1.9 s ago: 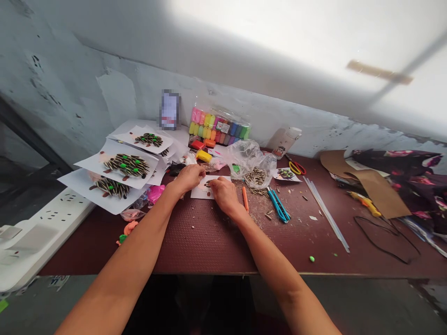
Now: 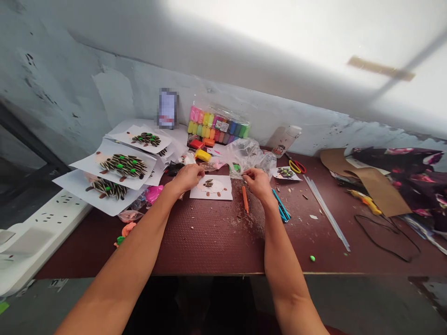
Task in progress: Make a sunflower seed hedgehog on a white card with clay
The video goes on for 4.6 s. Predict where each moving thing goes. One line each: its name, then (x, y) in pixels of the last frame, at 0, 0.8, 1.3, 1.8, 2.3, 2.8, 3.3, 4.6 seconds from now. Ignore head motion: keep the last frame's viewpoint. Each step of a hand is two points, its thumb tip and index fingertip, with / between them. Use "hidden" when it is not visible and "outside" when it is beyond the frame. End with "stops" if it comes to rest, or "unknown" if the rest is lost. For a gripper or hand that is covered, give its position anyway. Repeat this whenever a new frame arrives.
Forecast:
striped sunflower seed: (243, 174) (230, 178) (216, 181) (210, 185) (207, 185) (208, 185) (208, 185) hidden
right hand: (245, 175)/(241, 174) (231, 180)/(228, 181) (219, 184)/(214, 181) (212, 184)/(210, 185) (210, 184)/(207, 186) (210, 185)/(208, 186) (209, 185)/(208, 187) (243, 184)/(238, 184)

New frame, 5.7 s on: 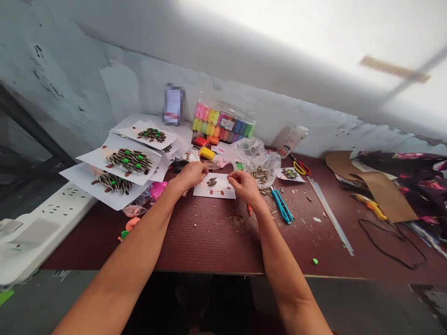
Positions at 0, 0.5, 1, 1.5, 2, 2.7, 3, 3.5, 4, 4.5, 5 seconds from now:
striped sunflower seed: (228, 177) (211, 183) (209, 184) (209, 185) (209, 185) hidden hidden hidden hidden hidden hidden
striped sunflower seed: hidden hidden hidden hidden hidden hidden hidden hidden (243, 182) (225, 174) (209, 185)
right hand: (231, 179)/(226, 179) (215, 183)/(211, 182) (212, 185)/(208, 186) (211, 184)/(208, 185) (211, 185)/(208, 187) (214, 183)/(214, 185) (246, 178)/(242, 180) (251, 180)/(247, 180) (243, 183)/(244, 182) (227, 176)/(223, 175) (211, 187)/(208, 189)

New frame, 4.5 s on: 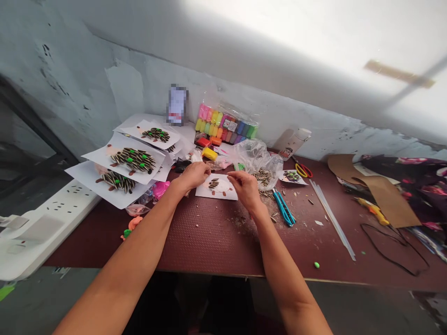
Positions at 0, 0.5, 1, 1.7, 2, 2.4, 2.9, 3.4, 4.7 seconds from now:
striped sunflower seed: (228, 175) (211, 186) (212, 187) (212, 187) hidden hidden hidden hidden hidden
striped sunflower seed: hidden hidden hidden hidden hidden hidden hidden (244, 180) (226, 179)
right hand: (230, 177)/(226, 176) (214, 188)/(210, 190) (213, 186)/(211, 188) (214, 186)/(213, 189) (214, 186)/(213, 189) (224, 181)/(223, 183) (249, 180)/(246, 181) (245, 180)/(244, 181) (230, 180)/(224, 178)

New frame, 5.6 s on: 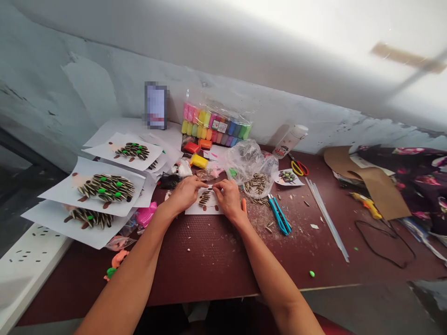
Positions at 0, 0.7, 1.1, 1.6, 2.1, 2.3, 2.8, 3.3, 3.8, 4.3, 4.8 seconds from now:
striped sunflower seed: hidden hidden hidden hidden hidden hidden hidden (254, 180) (243, 184) (226, 187) (215, 191)
right hand: (214, 187)/(211, 188) (213, 189)/(210, 190) (214, 188)/(210, 191) (213, 188)/(209, 191) (251, 180)/(247, 182) (248, 184)/(245, 184) (245, 186)/(244, 185) (252, 182)/(249, 182) (243, 186)/(241, 187) (227, 189)/(223, 186) (219, 191)/(214, 191)

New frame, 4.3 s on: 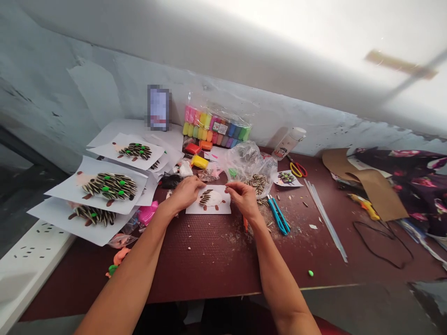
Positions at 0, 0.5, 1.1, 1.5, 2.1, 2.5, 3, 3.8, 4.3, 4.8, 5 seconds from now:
striped sunflower seed: (226, 187) (215, 191) (213, 191) (212, 191) (211, 190) (211, 191) hidden hidden hidden hidden hidden
striped sunflower seed: hidden hidden hidden hidden hidden hidden hidden (234, 190) (216, 190) stops
right hand: (226, 188)/(223, 186) (219, 191)/(214, 191) (217, 191)/(212, 191) (215, 190)/(211, 191) (214, 190)/(210, 191) (214, 190)/(210, 191) (227, 188)/(224, 189) (235, 191)/(232, 191) (220, 189)/(215, 190) stops

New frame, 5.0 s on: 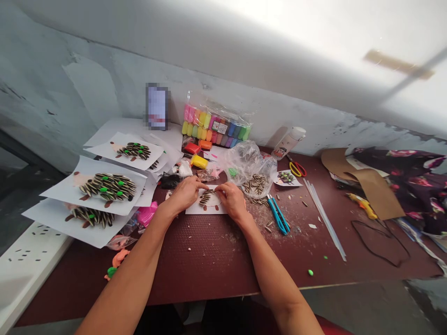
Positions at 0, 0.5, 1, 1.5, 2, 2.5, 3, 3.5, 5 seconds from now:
striped sunflower seed: hidden hidden hidden hidden hidden (239, 187) (232, 190) (231, 188) (227, 187)
right hand: (217, 190)/(213, 191) (216, 190)/(212, 192) (241, 185)/(241, 190) (247, 187)/(245, 186) (246, 188)/(244, 187) (242, 188)/(238, 188) (237, 192)/(232, 190) (236, 188)/(233, 190) (230, 189)/(226, 189)

